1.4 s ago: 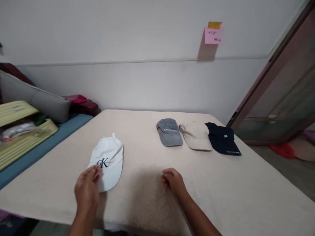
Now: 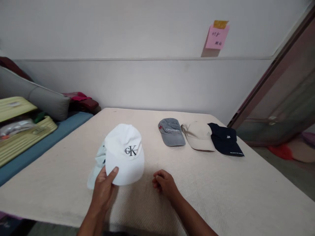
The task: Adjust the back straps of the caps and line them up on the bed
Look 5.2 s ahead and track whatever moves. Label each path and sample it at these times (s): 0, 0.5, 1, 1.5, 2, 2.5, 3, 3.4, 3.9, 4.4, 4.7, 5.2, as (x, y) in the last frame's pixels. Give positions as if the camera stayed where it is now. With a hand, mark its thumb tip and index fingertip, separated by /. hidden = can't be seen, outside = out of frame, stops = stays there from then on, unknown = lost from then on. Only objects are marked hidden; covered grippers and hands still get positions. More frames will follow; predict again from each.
white CK logo cap: (125, 152) (177, 171) (186, 191) (194, 221) (181, 213) (184, 217) (190, 222) (193, 225) (193, 226) (196, 225) (196, 226) (182, 220)
left hand: (119, 167)/(117, 159) (160, 193)/(161, 182) (172, 204)/(172, 191) (162, 225)/(163, 197) (158, 182)/(160, 172) (168, 186)/(169, 177) (174, 183)/(174, 183) (177, 180)/(178, 185) (182, 181)/(183, 186) (180, 179)/(180, 185) (177, 178)/(177, 184) (166, 173)/(166, 176)
right hand: (156, 176)/(156, 176) (191, 159)/(181, 160) unknown

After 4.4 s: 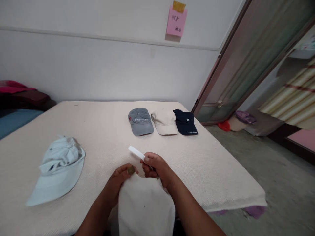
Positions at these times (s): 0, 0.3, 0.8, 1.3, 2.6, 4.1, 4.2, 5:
white CK logo cap: (146, 206) (145, 207) (132, 206) (137, 207) (139, 210) (139, 212) stops
left hand: (134, 168)/(135, 173) (131, 168)/(132, 173) (117, 166)/(120, 169) (128, 166)/(128, 169) (130, 169)/(131, 172) (132, 173)/(132, 179) stops
right hand: (146, 158)/(144, 162) (149, 159)/(148, 163) (150, 153)/(152, 157) (145, 158)/(148, 161) (141, 165)/(145, 168) (142, 173)/(141, 174) stops

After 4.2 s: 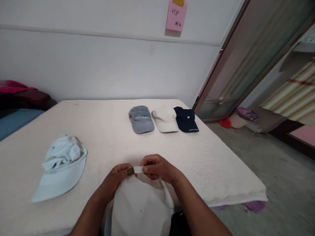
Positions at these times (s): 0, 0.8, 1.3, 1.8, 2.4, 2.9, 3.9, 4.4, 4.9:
left hand: (134, 169)/(134, 175) (136, 170)/(135, 177) (136, 169)/(136, 176) (136, 170)/(136, 176) (139, 173)/(137, 178) (137, 171)/(137, 177) (139, 174)/(137, 178) (140, 176)/(137, 179) (141, 176)/(139, 180)
right hand: (143, 170)/(143, 170) (143, 171)/(143, 172) (144, 172)/(142, 171) (144, 172)/(142, 171) (142, 174)/(142, 175) (143, 172)/(141, 172) (142, 177)/(142, 176) (143, 179)/(144, 178) (144, 180)/(145, 180)

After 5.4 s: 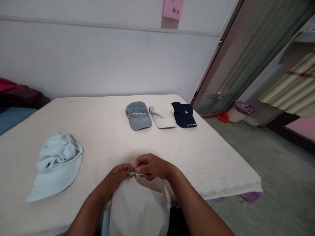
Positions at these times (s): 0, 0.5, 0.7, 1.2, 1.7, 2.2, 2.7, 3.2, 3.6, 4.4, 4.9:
left hand: (135, 171)/(133, 175) (137, 170)/(140, 171) (131, 166)/(133, 171) (135, 173)/(132, 171) (131, 169)/(128, 168) (131, 167)/(130, 171) (132, 168)/(127, 174) (132, 166)/(131, 170) (136, 167)/(139, 173) (132, 164)/(138, 170) (132, 165)/(137, 170)
right hand: (137, 172)/(137, 171) (137, 168)/(133, 166) (139, 165)/(135, 165) (137, 170)/(138, 170) (140, 165)/(137, 163) (135, 171)/(134, 166) (136, 173)/(135, 166) (137, 174)/(136, 167) (137, 176)/(134, 170) (140, 163)/(138, 160) (139, 162)/(137, 160)

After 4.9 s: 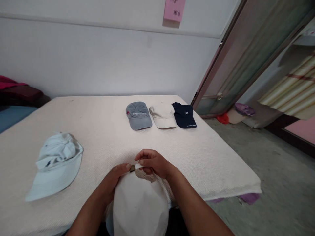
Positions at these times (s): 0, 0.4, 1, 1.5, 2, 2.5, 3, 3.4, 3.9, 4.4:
white CK logo cap: (140, 203) (139, 202) (138, 199) (131, 193) (146, 178) (131, 173) (128, 166) (180, 133) (216, 153) (213, 150)
left hand: (133, 165)/(138, 170) (131, 165)/(132, 169) (127, 161)/(134, 165) (113, 157)/(115, 160) (126, 156)/(135, 157) (110, 149)/(116, 142) (106, 147)/(109, 137) (136, 147)/(143, 145) (141, 152)/(148, 149) (145, 156)/(149, 152)
right hand: (139, 162)/(137, 160) (139, 163)/(137, 161) (139, 159)/(139, 157) (140, 157)/(138, 159) (161, 138)/(160, 136) unknown

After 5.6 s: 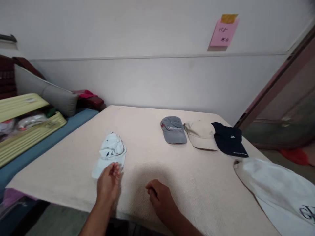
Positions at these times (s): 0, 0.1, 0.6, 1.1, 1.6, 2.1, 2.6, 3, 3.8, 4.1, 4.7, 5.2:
pale blue polo cap: (111, 153) (111, 153) (113, 155) (113, 154) (142, 161) (156, 198) (163, 208) (165, 207) (173, 224) (177, 230) stops
left hand: (115, 166)/(114, 164) (102, 165)/(101, 163) (112, 168)/(103, 164) (101, 164)/(102, 162) (136, 180)/(139, 165) (141, 186)/(152, 189) (157, 208)/(156, 192) (147, 188)/(152, 182) (179, 186)/(184, 185) (189, 193)/(193, 194) (189, 190)/(190, 198) (189, 191)/(191, 196)
right hand: (151, 192)/(147, 192) (148, 193)/(144, 193) (144, 199)/(139, 197) (143, 201)/(139, 201) (169, 161)/(158, 167) (182, 188)/(172, 176) (194, 192)/(179, 188) (209, 190)/(197, 179) (206, 173)/(197, 172) (193, 183)/(190, 183) (200, 172)/(192, 180) (203, 190)/(201, 191)

